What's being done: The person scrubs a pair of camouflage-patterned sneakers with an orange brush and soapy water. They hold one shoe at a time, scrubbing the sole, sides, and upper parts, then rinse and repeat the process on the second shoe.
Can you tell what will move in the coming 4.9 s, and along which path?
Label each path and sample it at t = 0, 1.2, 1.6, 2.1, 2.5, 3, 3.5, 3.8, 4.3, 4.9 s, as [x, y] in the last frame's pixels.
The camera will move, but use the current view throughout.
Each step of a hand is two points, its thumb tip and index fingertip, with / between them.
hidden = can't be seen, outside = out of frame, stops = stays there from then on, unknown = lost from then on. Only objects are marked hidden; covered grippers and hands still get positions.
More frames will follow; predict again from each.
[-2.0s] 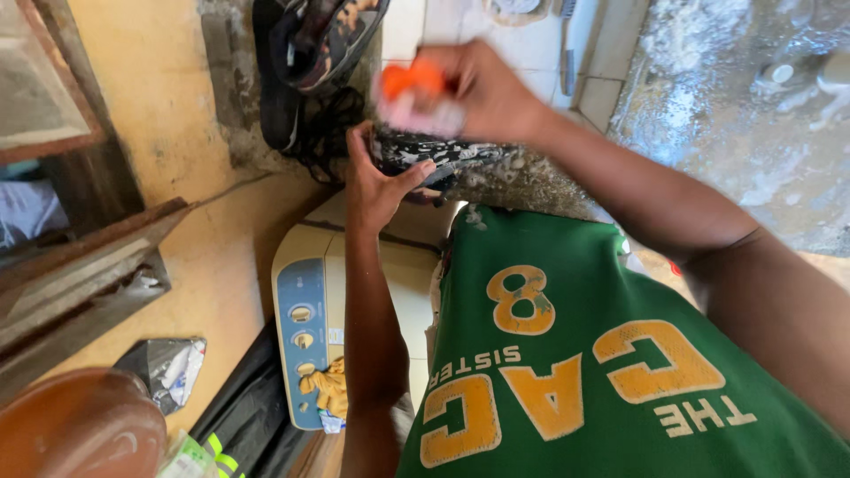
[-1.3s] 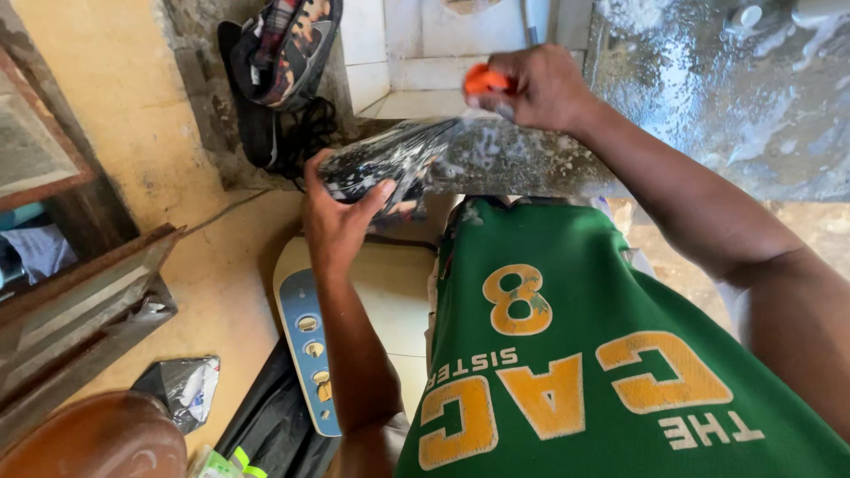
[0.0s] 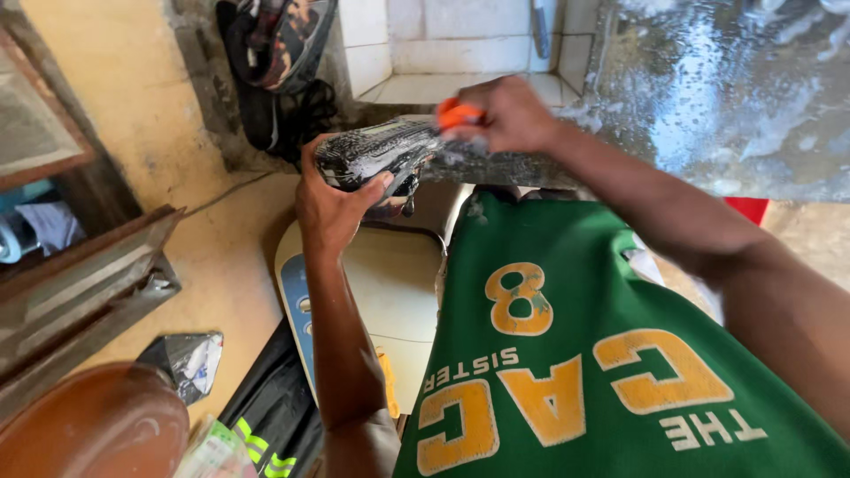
orange scrub brush: [457, 116] [375, 164] [386, 177] [419, 156] [399, 183] [393, 188] [444, 149] [393, 199] [440, 141] [367, 183]
camouflage sneaker: [381, 157] [395, 200] [401, 211] [415, 206] [405, 218] [401, 218] [412, 199] [423, 149] [396, 161] [405, 137]
left hand: [389, 181]/[341, 136] [412, 223]/[378, 138] [396, 226]/[388, 158] [378, 225]/[393, 161] [379, 227]/[389, 159] [370, 231]/[385, 162] [364, 223]/[392, 170] [396, 210]/[392, 149] [387, 203]/[373, 133] [379, 211]/[360, 144]
right hand: [429, 148]/[428, 127] [387, 183]/[394, 164] [393, 187]/[398, 172] [401, 195]/[401, 182] [404, 203]/[413, 188] [403, 181]/[402, 164] [411, 176]/[416, 170] [401, 204]/[407, 181] [404, 179]/[408, 160] [399, 177]/[396, 166]

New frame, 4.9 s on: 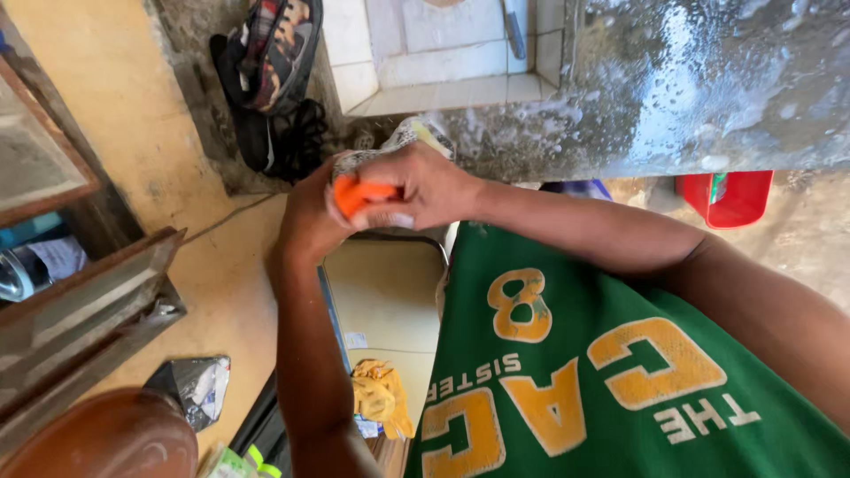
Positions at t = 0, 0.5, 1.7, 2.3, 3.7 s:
orange scrub brush: [361, 195] [420, 186] [451, 153] [403, 152] [436, 110]
camouflage sneaker: [396, 149] [415, 212] [428, 192] [416, 194] [411, 155]
left hand: [376, 222]/[353, 158] [381, 248]/[376, 191] [386, 240]/[391, 195] [402, 231]/[379, 184] [420, 197]/[415, 176]
right hand: [392, 187]/[389, 176] [415, 191]/[413, 176] [435, 181]/[443, 158] [404, 178]/[426, 161] [434, 132]/[437, 108]

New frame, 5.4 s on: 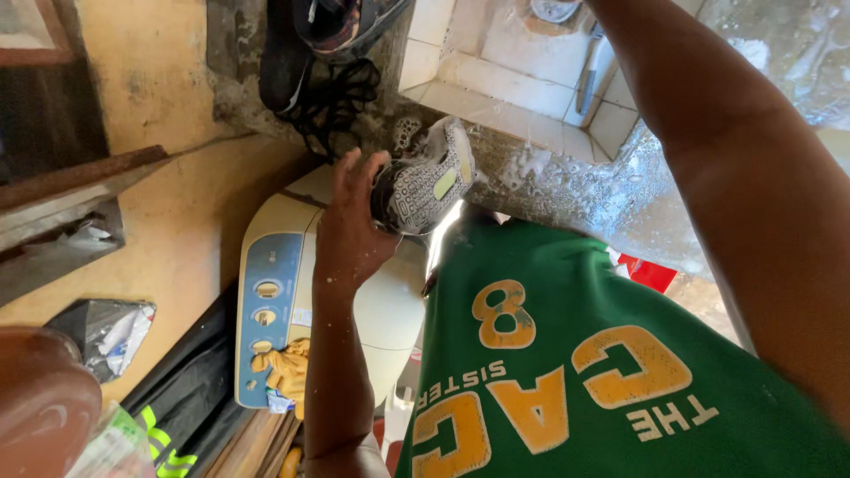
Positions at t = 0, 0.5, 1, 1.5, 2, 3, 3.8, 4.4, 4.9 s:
orange scrub brush: hidden [495, 79] [417, 139] [459, 155] [429, 110] [435, 125] [380, 153] [379, 131] [422, 132]
camouflage sneaker: [425, 179] [432, 166] [418, 187] [432, 209] [426, 175] [395, 159] [380, 184] [395, 181] [395, 177]
left hand: [411, 226]/[381, 150] [438, 221]/[406, 124] [415, 210]/[405, 133] [402, 222]/[427, 166] [448, 205]/[404, 127] [395, 197]/[372, 116] [394, 218]/[384, 131] [380, 214]/[372, 139] [372, 209]/[371, 129]

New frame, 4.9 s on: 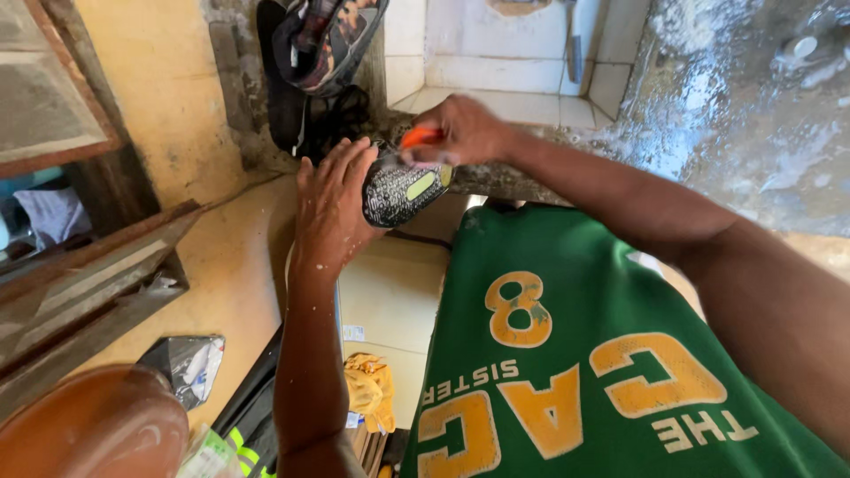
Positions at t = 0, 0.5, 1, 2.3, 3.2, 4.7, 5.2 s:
orange scrub brush: [422, 138] [389, 120] [347, 195] [440, 182] [474, 109] [473, 136] [463, 83]
camouflage sneaker: [405, 186] [408, 186] [428, 143] [412, 192] [427, 192] [433, 192] [438, 186]
left hand: [391, 221]/[372, 146] [392, 217]/[380, 151] [389, 204]/[373, 164] [419, 246]/[378, 199] [432, 253]/[388, 209] [436, 245]/[399, 208] [433, 245]/[395, 208]
right hand: [391, 162]/[400, 158] [387, 149]/[389, 144] [372, 206]/[369, 186] [432, 184]/[431, 162] [463, 136]/[477, 114] [450, 166]/[456, 144] [457, 109]/[461, 91]

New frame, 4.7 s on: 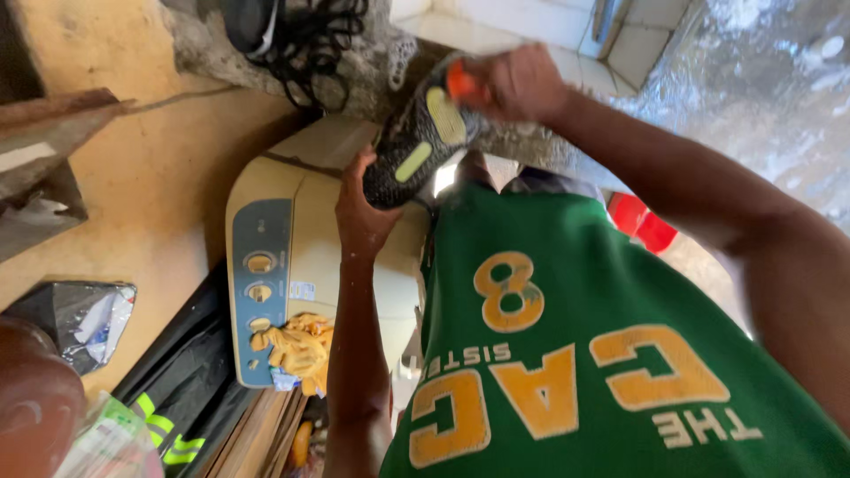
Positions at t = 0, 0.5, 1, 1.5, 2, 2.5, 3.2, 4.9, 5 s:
orange scrub brush: [466, 84] [465, 17] [450, 69] [490, 27] [688, 77] outside [746, 71] hidden outside
camouflage sneaker: [418, 139] [423, 134] [415, 140] [406, 130] [570, 128] [720, 167] stops
camouflage sneaker: outside outside outside outside outside outside outside [480, 56] [484, 61]
left hand: [407, 201]/[372, 153] [402, 201]/[366, 153] [400, 203]/[363, 155] [390, 198]/[354, 146] [526, 94]/[528, 113] [713, 259]/[703, 231] outside [462, 70]/[450, 70] [456, 62]/[449, 78]
right hand: [437, 113]/[444, 89] [454, 46]/[459, 27] [429, 65]/[433, 49] [474, 55]/[496, 37] [655, 131]/[662, 95] [816, 166]/[820, 182] [735, 89]/[737, 101] unknown

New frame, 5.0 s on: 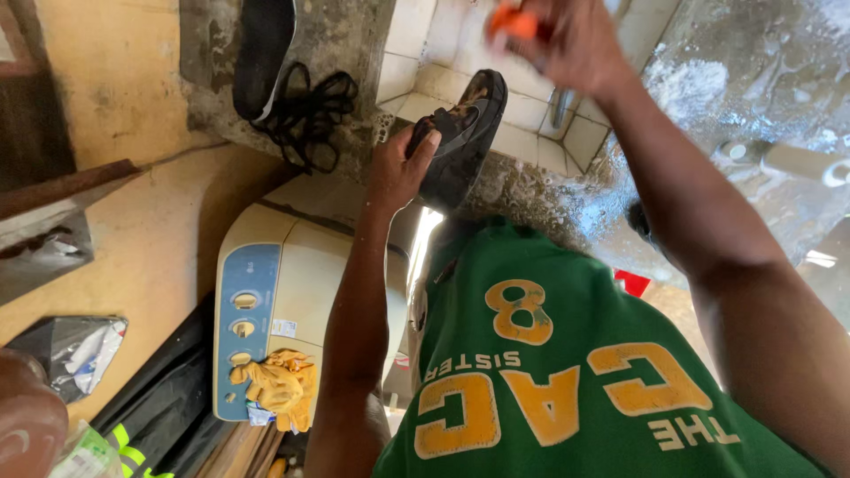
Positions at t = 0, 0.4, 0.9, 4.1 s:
orange scrub brush: [515, 24] [493, 108] [543, 65] [643, 155]
camouflage sneaker: [461, 135] [457, 130] [435, 137] [413, 174]
left hand: [436, 136]/[431, 145] [432, 130]/[422, 133] [431, 176]/[410, 167] [486, 180]/[444, 143]
right hand: [484, 47]/[490, 34] [464, 131]/[472, 116] [516, 52]/[534, 64] [635, 52]/outside

